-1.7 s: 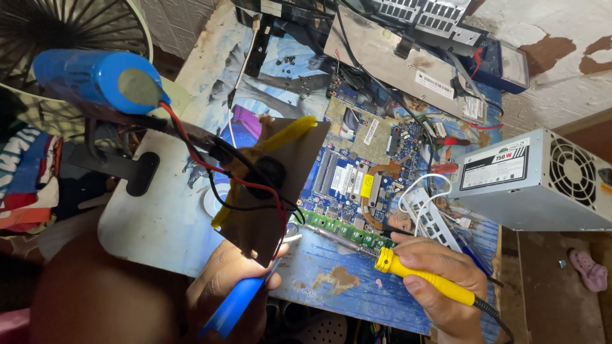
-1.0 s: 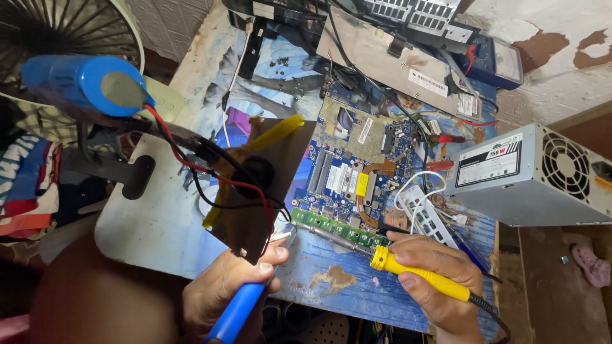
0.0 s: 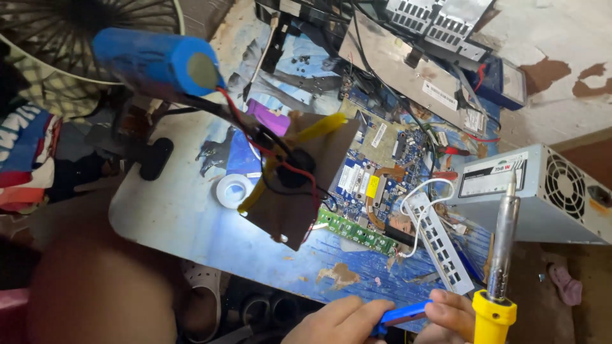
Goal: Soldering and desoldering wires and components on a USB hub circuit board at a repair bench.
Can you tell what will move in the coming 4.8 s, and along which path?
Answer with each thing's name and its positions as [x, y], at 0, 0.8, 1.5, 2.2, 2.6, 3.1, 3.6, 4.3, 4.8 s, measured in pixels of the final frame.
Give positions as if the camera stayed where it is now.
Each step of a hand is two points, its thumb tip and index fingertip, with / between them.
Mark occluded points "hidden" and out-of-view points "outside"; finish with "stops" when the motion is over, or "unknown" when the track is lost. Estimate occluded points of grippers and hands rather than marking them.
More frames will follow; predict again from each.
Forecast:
yellow soldering iron: [494, 311] [463, 285] [390, 268] [385, 267] [385, 267] [385, 266] [385, 265] [489, 311] [407, 309]
blue desoldering pump: [392, 317] [275, 324] [260, 282] hidden hidden [261, 275] [262, 280] [363, 319] [351, 306]
left hand: [382, 331]/[394, 305] [303, 315]/[297, 293] [285, 264]/[280, 264] unknown
right hand: [441, 342]/[435, 314] [483, 303]/[437, 291] [408, 286]/[400, 262] [403, 281]/[393, 259] [404, 281]/[394, 258] [403, 279]/[394, 256] [402, 280]/[394, 257] [446, 341]/[434, 319] [379, 333]/[364, 317]

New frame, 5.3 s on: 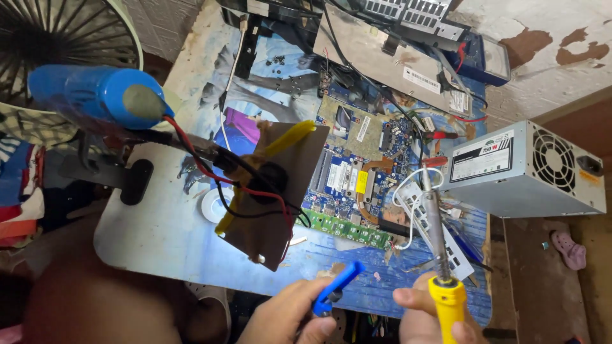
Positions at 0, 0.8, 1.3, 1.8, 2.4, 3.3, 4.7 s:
yellow soldering iron: [447, 294] [423, 274] [417, 276] [396, 244] [388, 244] [390, 249] outside
blue desoldering pump: [330, 295] hidden hidden hidden hidden hidden [298, 213]
green USB hub circuit board: [344, 229] [344, 229] [344, 229] [336, 234] [328, 239] [332, 236] [352, 235]
left hand: [335, 314]/[344, 276] [276, 239]/[263, 232] [284, 241]/[279, 223] [278, 251]/[272, 228] [307, 252]/[306, 231] [313, 249]/[311, 232] [304, 254]/[303, 233]
right hand: outside/[430, 312] [436, 318]/[426, 283] [420, 314]/[411, 285] [379, 288]/[385, 256] [368, 284]/[378, 253] [370, 295]/[380, 261] outside/[387, 323]

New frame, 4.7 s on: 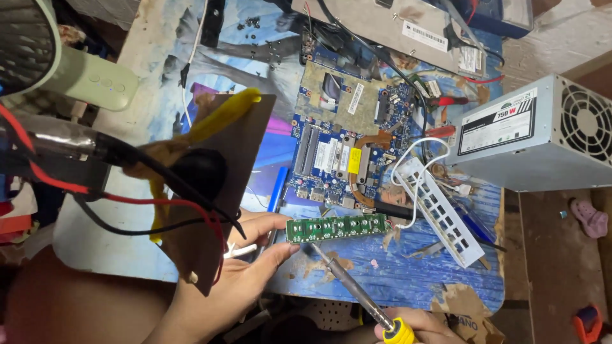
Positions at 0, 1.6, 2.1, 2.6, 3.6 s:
yellow soldering iron: [396, 331] [388, 334] [384, 333] [357, 343] [412, 286]
left hand: [289, 246]/[289, 223] [290, 245]/[289, 225] [291, 247]/[288, 224] [291, 243]/[288, 221] [295, 237]/[298, 211]
right hand: outside/[389, 308] [383, 329]/[383, 329] outside/[371, 318] outside/[346, 336] [389, 340]/[395, 302]

